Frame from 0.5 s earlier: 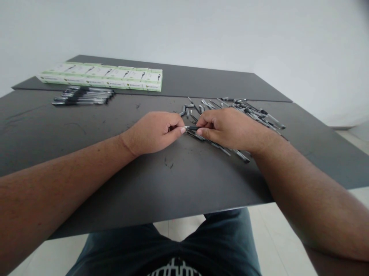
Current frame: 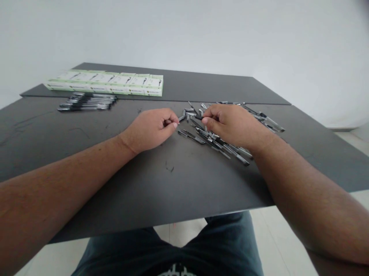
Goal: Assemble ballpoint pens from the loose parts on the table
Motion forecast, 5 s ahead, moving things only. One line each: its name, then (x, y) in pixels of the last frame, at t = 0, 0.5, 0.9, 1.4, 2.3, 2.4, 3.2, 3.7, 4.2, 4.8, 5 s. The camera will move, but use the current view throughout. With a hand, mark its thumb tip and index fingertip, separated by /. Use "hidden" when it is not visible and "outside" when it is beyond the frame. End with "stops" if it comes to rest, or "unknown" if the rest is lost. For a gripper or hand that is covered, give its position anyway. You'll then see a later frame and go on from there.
clear pen cap with black clip: (182, 118) (181, 120) (176, 124) (172, 120) (167, 120) (166, 120) (171, 116) (176, 117) (180, 119) stops
left hand: (174, 126)/(176, 125) (177, 130)/(184, 118) (181, 127)/(183, 124) (173, 120)/(173, 124) (163, 121)/(167, 119) (162, 121)/(166, 117) (169, 115)/(171, 112) (175, 115)/(169, 113) (179, 119)/(173, 115) (180, 117)/(171, 115) (181, 120)/(173, 117)

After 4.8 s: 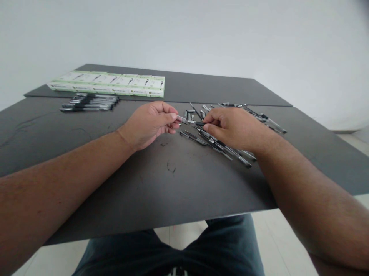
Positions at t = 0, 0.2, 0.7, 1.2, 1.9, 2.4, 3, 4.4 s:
clear pen cap with black clip: (182, 120) (183, 121) (183, 121) (187, 124) (189, 127) (189, 128) (187, 129) (179, 122)
left hand: (182, 118)/(174, 116) (183, 121)/(176, 118) (184, 122)/(176, 118) (188, 126)/(179, 121) (187, 130)/(181, 127) (189, 131)/(181, 128) (187, 132)/(184, 129) (185, 128)/(181, 122)
right hand: (206, 126)/(203, 129) (206, 127)/(203, 129) (206, 127)/(204, 130) (206, 127)/(203, 130) (205, 130)/(201, 133) (203, 131)/(203, 136) (201, 133)/(201, 133) (204, 126)/(202, 130)

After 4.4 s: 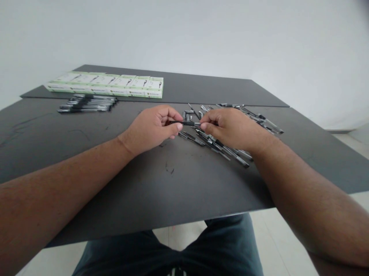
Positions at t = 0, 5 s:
clear pen with black grip: (195, 124) (74, 111)

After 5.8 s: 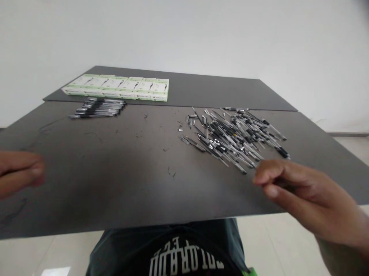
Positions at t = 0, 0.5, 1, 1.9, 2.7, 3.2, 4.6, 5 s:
right hand: (256, 189)/(256, 189) (212, 107)/(211, 107) (211, 113)/(209, 113) (202, 122)/(199, 122) (202, 123)/(199, 123) (203, 122)/(200, 123) (206, 131)/(203, 132) (219, 125)/(217, 127)

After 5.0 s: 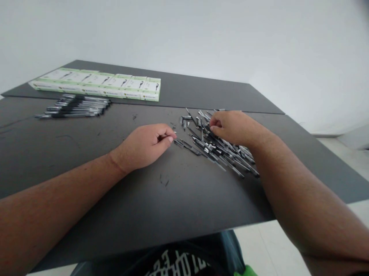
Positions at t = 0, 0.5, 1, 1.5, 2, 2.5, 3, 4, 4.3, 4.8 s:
clear pen barrel with black grip: hidden hidden hidden hidden hidden (213, 129) (212, 123) (199, 118) (198, 119) (198, 125)
left hand: (170, 140)/(173, 140) (171, 141)/(172, 141) (170, 142)/(173, 142) (171, 143)/(173, 144) (170, 144)/(172, 144) (170, 145)/(172, 145) (171, 144)/(173, 144) (176, 152)/(186, 144) (180, 160)/(189, 146) (180, 161)/(187, 148)
right hand: (214, 127)/(212, 129) (218, 129)/(216, 129) (218, 128)/(213, 127) (220, 132)/(214, 131) (217, 132)/(217, 134) (213, 133)/(217, 137) (214, 125)/(216, 130) (202, 124)/(199, 122) (201, 123)/(198, 121) (206, 131)/(199, 131)

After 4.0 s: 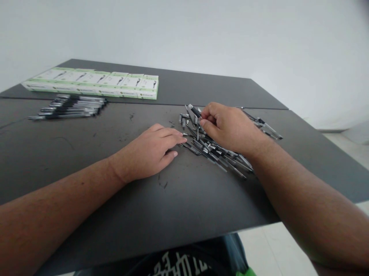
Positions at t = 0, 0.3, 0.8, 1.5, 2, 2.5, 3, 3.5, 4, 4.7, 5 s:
clear pen barrel with black grip: (199, 116) (199, 116) (199, 123) (198, 125) (197, 128) (197, 128) (202, 127) (198, 133) (199, 134) (198, 126) (198, 127)
thin black ink refill: (190, 147) (192, 149) (192, 149) (190, 154) (187, 154) (183, 144) (175, 130) (169, 130) (167, 126) (152, 109) (153, 110)
left hand: (176, 152)/(186, 143) (181, 160)/(189, 145) (180, 161)/(187, 148) (178, 153)/(177, 155) (173, 150)/(176, 152) (168, 143)/(175, 144) (165, 131)/(166, 118) (180, 133)/(178, 129) (173, 118)/(172, 126) (142, 92)/(145, 104) (145, 95)/(148, 107)
right hand: (202, 122)/(200, 120) (202, 121)/(198, 119) (207, 129)/(200, 129) (204, 131)/(198, 131) (202, 134)/(198, 135) (200, 134)/(197, 135) (195, 132)/(199, 135) (192, 140)/(197, 145) (192, 141)/(198, 147) (199, 128)/(194, 129) (199, 130)/(193, 130)

